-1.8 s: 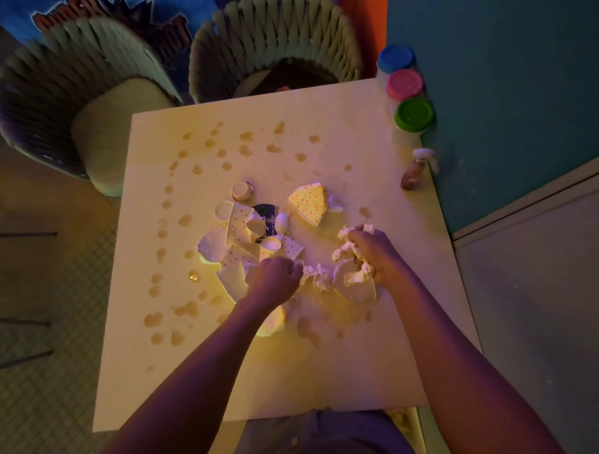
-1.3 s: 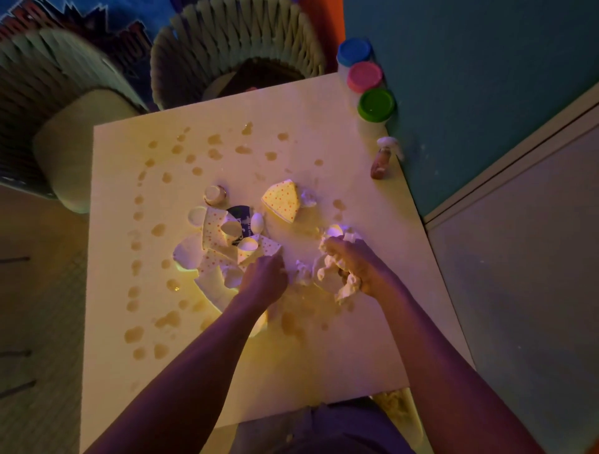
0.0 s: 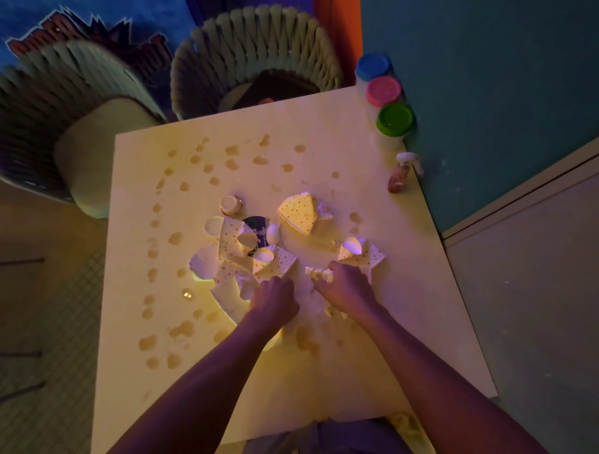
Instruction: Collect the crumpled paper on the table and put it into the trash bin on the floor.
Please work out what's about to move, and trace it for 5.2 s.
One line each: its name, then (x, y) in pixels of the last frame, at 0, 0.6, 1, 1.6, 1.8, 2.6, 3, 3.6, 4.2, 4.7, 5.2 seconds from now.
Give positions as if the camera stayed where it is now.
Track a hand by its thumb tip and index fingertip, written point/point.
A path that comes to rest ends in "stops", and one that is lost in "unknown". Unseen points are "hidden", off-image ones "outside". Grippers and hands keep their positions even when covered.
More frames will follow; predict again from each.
bunch of crumpled white tissues: (333, 301) (368, 286) (383, 282) hidden hidden (351, 264) (352, 290) (420, 393) outside outside outside
small crumpled tissue: (324, 212) (327, 214) hidden hidden hidden (283, 259) (317, 322) (386, 386) hidden hidden outside
left hand: (288, 299)/(286, 292) (330, 215)/(322, 207) (323, 217)/(320, 215) (279, 260)/(280, 252) (268, 253)/(273, 258) (296, 257)/(292, 262) (324, 328)/(327, 321) (397, 403)/(386, 401) outside outside outside
right hand: (315, 280)/(326, 277) (362, 264)/(357, 262) (364, 244)/(371, 268) (337, 240)/(339, 231) (335, 233)/(337, 229) (349, 246)/(343, 247) (365, 266)/(353, 268) (432, 376)/(433, 376) outside outside outside

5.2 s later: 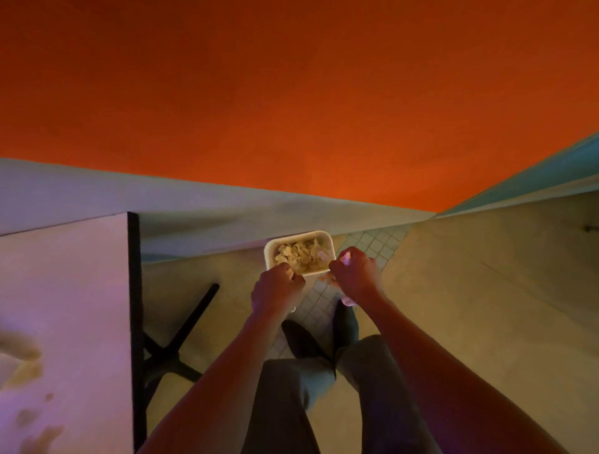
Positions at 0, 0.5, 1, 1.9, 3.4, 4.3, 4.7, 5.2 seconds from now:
bunch of crumpled white tissues: (343, 270) (314, 246) (308, 249) (307, 248) hidden hidden hidden hidden
small crumpled tissue: (291, 274) (291, 253) (299, 251) (292, 252) hidden hidden hidden hidden
left hand: (297, 275)/(292, 277) (297, 259)/(291, 253) (303, 260)/(297, 250) (301, 265)/(293, 247) outside/(48, 442) outside outside outside
right hand: (336, 263)/(339, 262) (308, 247)/(313, 245) (303, 248)/(312, 245) (308, 251)/(317, 241) (124, 379)/(123, 333) outside outside outside

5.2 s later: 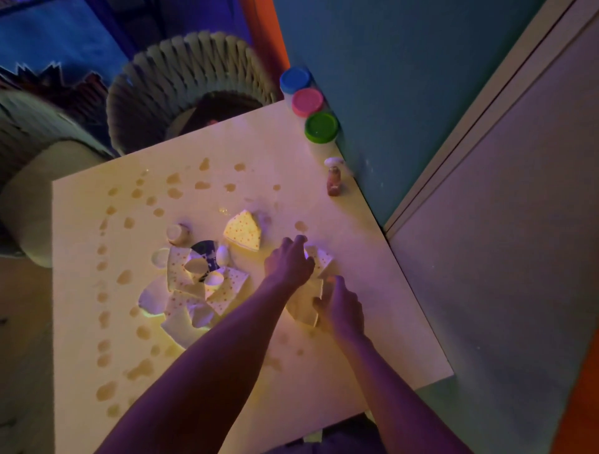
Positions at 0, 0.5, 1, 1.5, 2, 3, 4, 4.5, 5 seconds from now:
plain paper wrapper piece: (307, 301) (305, 291) (302, 285) (290, 290) (297, 293) (299, 300) (302, 343) (302, 355) (345, 399)
small dotted paper wrapper piece: (317, 259) (292, 268) (279, 293) (274, 292) (282, 292) (285, 293) (293, 327) (299, 335) (354, 383)
yellowish dotted paper wedge: (243, 231) (243, 231) (243, 231) (245, 231) (261, 232) (225, 293) (230, 289) (232, 285) (314, 332)
dotted paper wrapper piece: (226, 287) (226, 287) (226, 287) (226, 287) (226, 287) (226, 280) (227, 306) (261, 327) (307, 356)
left hand: (312, 257)/(305, 238) (285, 252)/(282, 255) (256, 262)/(259, 270) (234, 247)/(228, 220) (250, 234)/(262, 204) (235, 294)/(223, 282) (241, 286)/(213, 255) (242, 290)/(224, 268) (316, 353)/(308, 325)
right hand: (315, 299)/(329, 282) (324, 292)/(324, 280) (302, 282)/(317, 258) (285, 284)/(271, 263) (290, 295)/(283, 267) (294, 299)/(288, 269) (291, 343)/(309, 306) (289, 353)/(315, 319) (338, 391)/(375, 373)

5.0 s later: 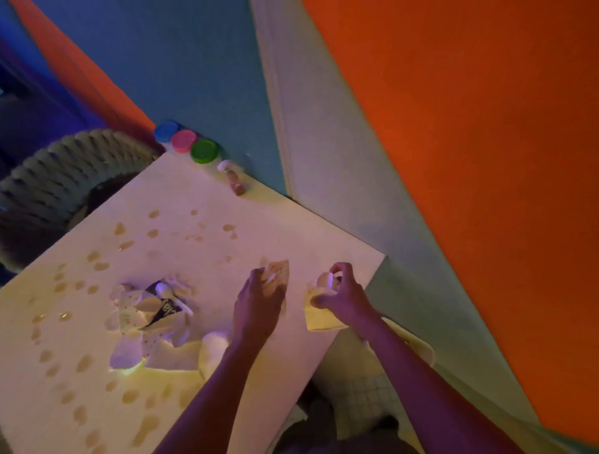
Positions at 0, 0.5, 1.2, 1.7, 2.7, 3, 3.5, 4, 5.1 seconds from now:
plain paper wrapper piece: (323, 308) (500, 409) (486, 416) (427, 363) (405, 358) (409, 357) (426, 357) (426, 357) hidden
small dotted paper wrapper piece: (320, 289) (462, 369) hidden hidden hidden hidden hidden hidden hidden
yellowish dotted paper wedge: (276, 279) (418, 357) (418, 371) (394, 337) (394, 342) (396, 344) (410, 346) hidden hidden
dotted paper wrapper piece: (280, 298) (435, 395) (430, 397) (398, 350) hidden hidden hidden hidden hidden
left hand: (283, 287)/(267, 274) (421, 373)/(409, 352) (422, 378)/(409, 360) (394, 341)/(386, 327) (399, 345)/(391, 328) (398, 350)/(395, 335) (405, 361)/(404, 341) (430, 374)/(417, 339) (172, 367)/(148, 360)
right hand: (313, 303)/(330, 274) (456, 384)/(471, 360) (470, 400)/(478, 395) (417, 360)/(430, 353) (401, 350)/(406, 345) (407, 351)/(412, 348) (427, 366)/(429, 359) (455, 373)/(450, 358) (237, 351)/(241, 327)

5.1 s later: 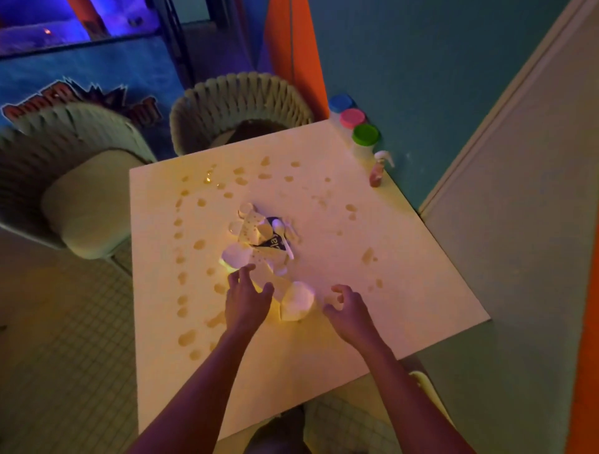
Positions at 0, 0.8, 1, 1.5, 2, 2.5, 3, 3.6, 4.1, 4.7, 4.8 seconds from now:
rounded white paper piece: (297, 301) (295, 296) (296, 294) (300, 298) (299, 304) (323, 282) (329, 274) (322, 286) (348, 310) (449, 427) outside
angular plain paper piece: (271, 282) (267, 284) (277, 294) (289, 302) (287, 307) (308, 285) (315, 277) (308, 288) (332, 308) (428, 409) (443, 441)
dotted paper wrapper piece: (269, 259) (269, 259) (269, 259) (269, 259) (272, 263) (277, 265) (273, 270) (276, 275) (303, 301) (404, 381) (420, 407)
left hand: (270, 286)/(255, 270) (261, 285)/(254, 275) (268, 292)/(264, 278) (287, 303)/(273, 295) (265, 277)/(258, 283) (280, 252)/(255, 269) (279, 260)/(247, 274) (279, 267)/(263, 270) (304, 290)/(293, 284) (409, 361)/(396, 340) (427, 387)/(413, 363)
right hand: (324, 307)/(332, 290) (309, 294)/(305, 282) (306, 282)/(302, 282) (294, 291)/(295, 284) (298, 301)/(302, 289) (322, 282)/(326, 271) (330, 274)/(334, 265) (322, 289)/(327, 281) (347, 313)/(353, 306) (447, 428)/(452, 423) outside

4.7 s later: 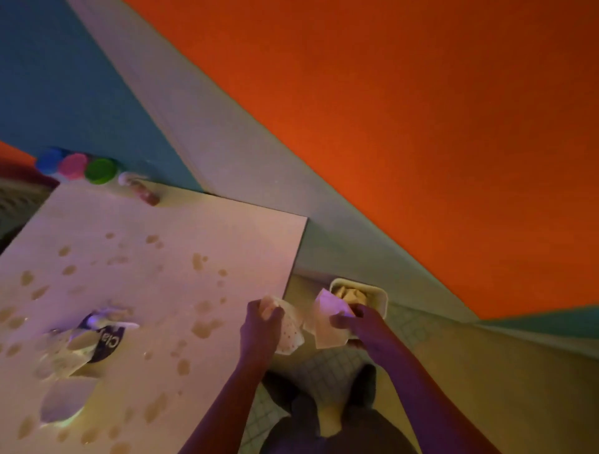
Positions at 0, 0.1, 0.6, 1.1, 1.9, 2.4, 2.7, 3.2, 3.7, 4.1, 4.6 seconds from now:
rounded white paper piece: (330, 319) (356, 327) (417, 343) (405, 327) (366, 302) (363, 303) (364, 302) (366, 303) (366, 303) (366, 303) hidden
angular plain paper piece: (315, 321) (340, 328) (402, 342) (393, 326) (361, 303) (357, 303) (359, 303) hidden hidden hidden hidden
dotted paper wrapper piece: (285, 325) (306, 329) (368, 336) (361, 318) (349, 296) (350, 296) (353, 296) (351, 299) (351, 299) hidden hidden
left hand: (276, 309)/(262, 302) (300, 311)/(284, 304) (365, 327)/(353, 317) (359, 308)/(351, 301) (349, 294)/(343, 283) (351, 295)/(343, 284) (354, 300)/(345, 285) (361, 311)/(357, 289) (356, 311)/(342, 280) (319, 324)/(295, 298) (245, 402)/(218, 387)
right hand: (331, 321)/(334, 312) (355, 328)/(358, 319) (416, 345)/(420, 340) (403, 328)/(408, 327) (364, 303)/(371, 300) (369, 303)/(370, 304) (369, 304)/(371, 304) (378, 315)/(383, 304) (381, 306)/(382, 288) (363, 307)/(364, 285) (296, 347)/(289, 323)

